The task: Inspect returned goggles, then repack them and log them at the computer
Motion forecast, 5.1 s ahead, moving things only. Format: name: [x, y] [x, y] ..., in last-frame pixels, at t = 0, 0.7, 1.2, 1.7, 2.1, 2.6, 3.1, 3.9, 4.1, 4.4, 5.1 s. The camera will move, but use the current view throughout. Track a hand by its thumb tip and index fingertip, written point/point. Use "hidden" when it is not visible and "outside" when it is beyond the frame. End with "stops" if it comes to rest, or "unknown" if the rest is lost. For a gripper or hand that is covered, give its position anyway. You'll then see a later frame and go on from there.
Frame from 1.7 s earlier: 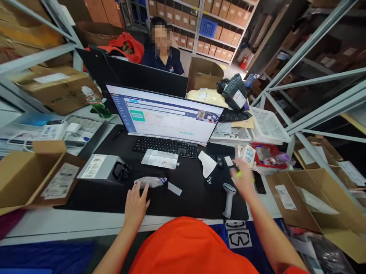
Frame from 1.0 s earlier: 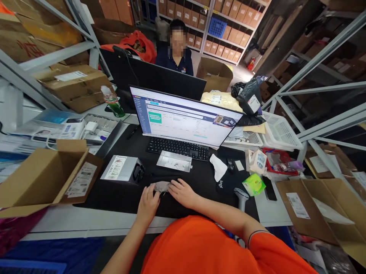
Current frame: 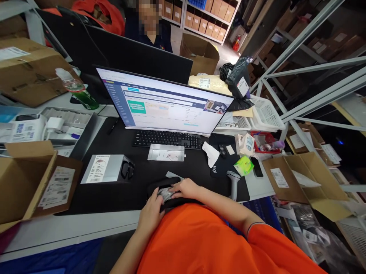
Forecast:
black zippered goggle case: [165, 195] [166, 192] [169, 194] [159, 200] [161, 204] [154, 204] [172, 197] [172, 199] [180, 190] [197, 161] [169, 169]
white inner box tray: [166, 153] [166, 153] [166, 153] [166, 153] [166, 153] [166, 153] [166, 153] [166, 153] [166, 153] [165, 153] [169, 170]
small gray paper strip: [173, 176] [173, 176] [173, 176] [173, 176] [173, 176] [173, 176] [175, 177] [235, 198] [229, 207] stops
left hand: [159, 207]/[162, 205] [162, 203]/[164, 194] [165, 201]/[166, 187] [152, 211]/[140, 193] [146, 210]/[145, 220] [180, 196]/[176, 201] [162, 210]/[161, 194] [159, 212]/[169, 186] [166, 200]/[175, 179] [158, 162]/[155, 155] [162, 183]/[162, 188]
right hand: [171, 196]/[169, 190] [176, 193]/[176, 193] [175, 202]/[173, 185] [171, 205]/[163, 189] [171, 207]/[162, 193] [167, 208]/[157, 196] [183, 184]/[179, 180] [186, 179]/[185, 170] [184, 194]/[188, 171] [206, 161]/[211, 154] [181, 165]/[183, 164]

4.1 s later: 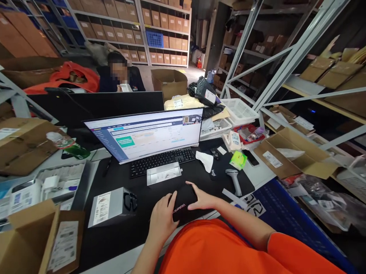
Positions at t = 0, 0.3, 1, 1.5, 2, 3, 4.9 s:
black zippered goggle case: [184, 202] [192, 170] [170, 187] [171, 188] [182, 181] [197, 197] hidden
white inner box tray: [164, 174] [162, 174] [170, 188] [171, 189] [182, 183] [197, 199] hidden
silver box sleeve with goggles picture: [112, 206] [112, 206] [112, 206] [112, 206] [121, 216] hidden hidden
left hand: [174, 216]/[176, 193] [157, 184]/[153, 179] [167, 203]/[168, 208] [144, 193]/[122, 196] [105, 229]/[100, 228] unknown
right hand: [187, 203]/[186, 181] [199, 167]/[202, 159] [179, 180]/[181, 177] [188, 192]/[173, 171] [197, 186]/[189, 170] [211, 202]/[197, 182] [211, 156]/[210, 153]

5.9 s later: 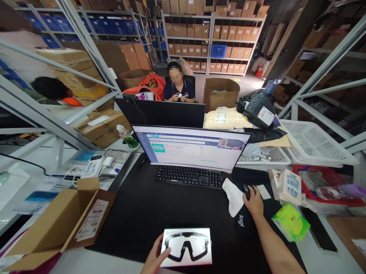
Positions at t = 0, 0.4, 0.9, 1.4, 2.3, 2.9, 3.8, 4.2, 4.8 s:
silver box sleeve with goggles picture: [186, 247] [177, 239] stops
left hand: [168, 245]/[167, 233] [161, 233]/[165, 223] [153, 199]/[154, 194] [172, 180]/[173, 174] [171, 180]/[173, 175] [172, 179]/[172, 174] [172, 181]/[172, 175] [170, 180]/[169, 174] [171, 181]/[172, 175]
right hand: [245, 193]/[248, 187] [244, 193]/[251, 186] [184, 187]/[184, 180] [175, 184]/[179, 176] [176, 181]/[179, 175] [179, 182]/[180, 178] [188, 177]/[192, 171] [187, 179]/[191, 171] [177, 180]/[179, 175]

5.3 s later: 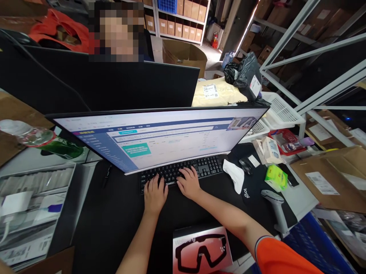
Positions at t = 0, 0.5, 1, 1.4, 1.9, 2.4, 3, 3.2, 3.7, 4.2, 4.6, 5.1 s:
right hand: [177, 181]/[175, 178] [173, 181]/[173, 173] [174, 181]/[174, 171] [175, 185]/[172, 179] [171, 186]/[168, 179] [174, 178]/[174, 169] [178, 179]/[177, 171] [185, 174]/[187, 165] [171, 180]/[172, 172] [168, 185]/[169, 173] [172, 182]/[171, 172] [192, 180]/[189, 175]

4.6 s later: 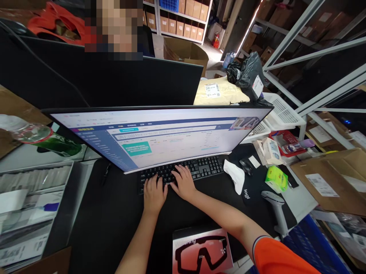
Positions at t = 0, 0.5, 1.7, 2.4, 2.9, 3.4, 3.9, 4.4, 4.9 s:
left hand: [166, 184]/[163, 177] [166, 184]/[162, 177] [163, 184]/[161, 179] [154, 185]/[153, 183] [156, 186]/[157, 184] [158, 187]/[160, 185] [163, 186]/[163, 179] [164, 185]/[162, 177] [165, 184]/[162, 176]
right hand: [172, 182]/[171, 172] [193, 180]/[190, 175] [169, 187]/[166, 181] [173, 185]/[171, 181] [172, 188]/[168, 183] [163, 188]/[161, 181] [171, 186]/[169, 180] [173, 180]/[170, 171] [173, 184]/[171, 177]

